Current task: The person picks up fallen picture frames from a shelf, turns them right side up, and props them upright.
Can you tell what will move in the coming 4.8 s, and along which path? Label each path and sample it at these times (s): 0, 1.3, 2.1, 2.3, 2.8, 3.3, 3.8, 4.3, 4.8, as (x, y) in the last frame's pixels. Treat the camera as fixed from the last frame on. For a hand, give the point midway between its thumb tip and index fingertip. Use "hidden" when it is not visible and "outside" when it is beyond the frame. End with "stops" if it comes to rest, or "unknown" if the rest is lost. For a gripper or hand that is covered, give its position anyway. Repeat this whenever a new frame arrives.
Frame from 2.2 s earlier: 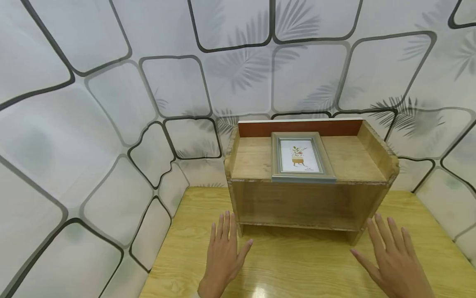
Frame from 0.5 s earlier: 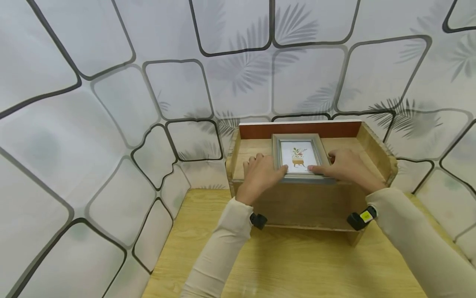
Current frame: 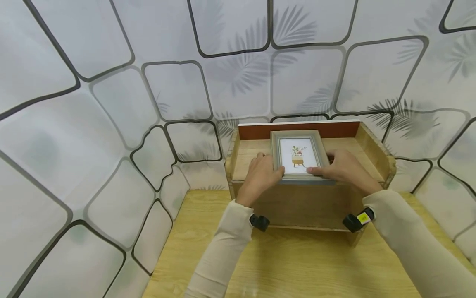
silver picture frame with plant print: (298, 156) (307, 122) (311, 128) (311, 128) (311, 128) (312, 128) (310, 128) stops
left hand: (278, 170) (286, 142) (286, 143) (284, 142) (283, 138) (283, 138) (283, 141) (284, 143) (288, 146)
right hand: (313, 167) (327, 133) (328, 138) (329, 138) (335, 118) (297, 96) (293, 101) stops

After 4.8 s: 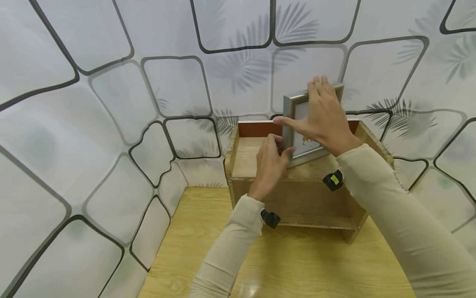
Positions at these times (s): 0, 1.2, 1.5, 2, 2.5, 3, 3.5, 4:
silver picture frame with plant print: (309, 125) (310, 123) (313, 123) (315, 126) (317, 126) (317, 127) (311, 126) (299, 129)
left hand: (288, 144) (302, 149) (308, 150) (299, 152) (303, 154) (307, 156) (289, 154) (276, 153)
right hand: (294, 102) (301, 104) (306, 105) (310, 105) (312, 105) (313, 104) (301, 106) (284, 108)

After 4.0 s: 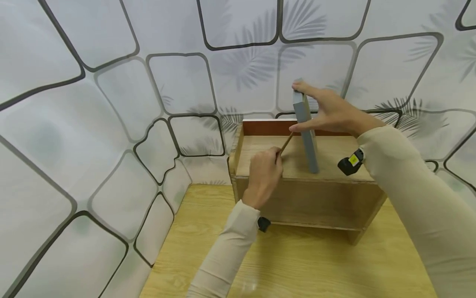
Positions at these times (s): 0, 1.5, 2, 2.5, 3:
left hand: (281, 152) (308, 154) (308, 154) (303, 151) (293, 147)
right hand: (291, 107) (291, 78) (292, 86) (302, 85) (313, 85)

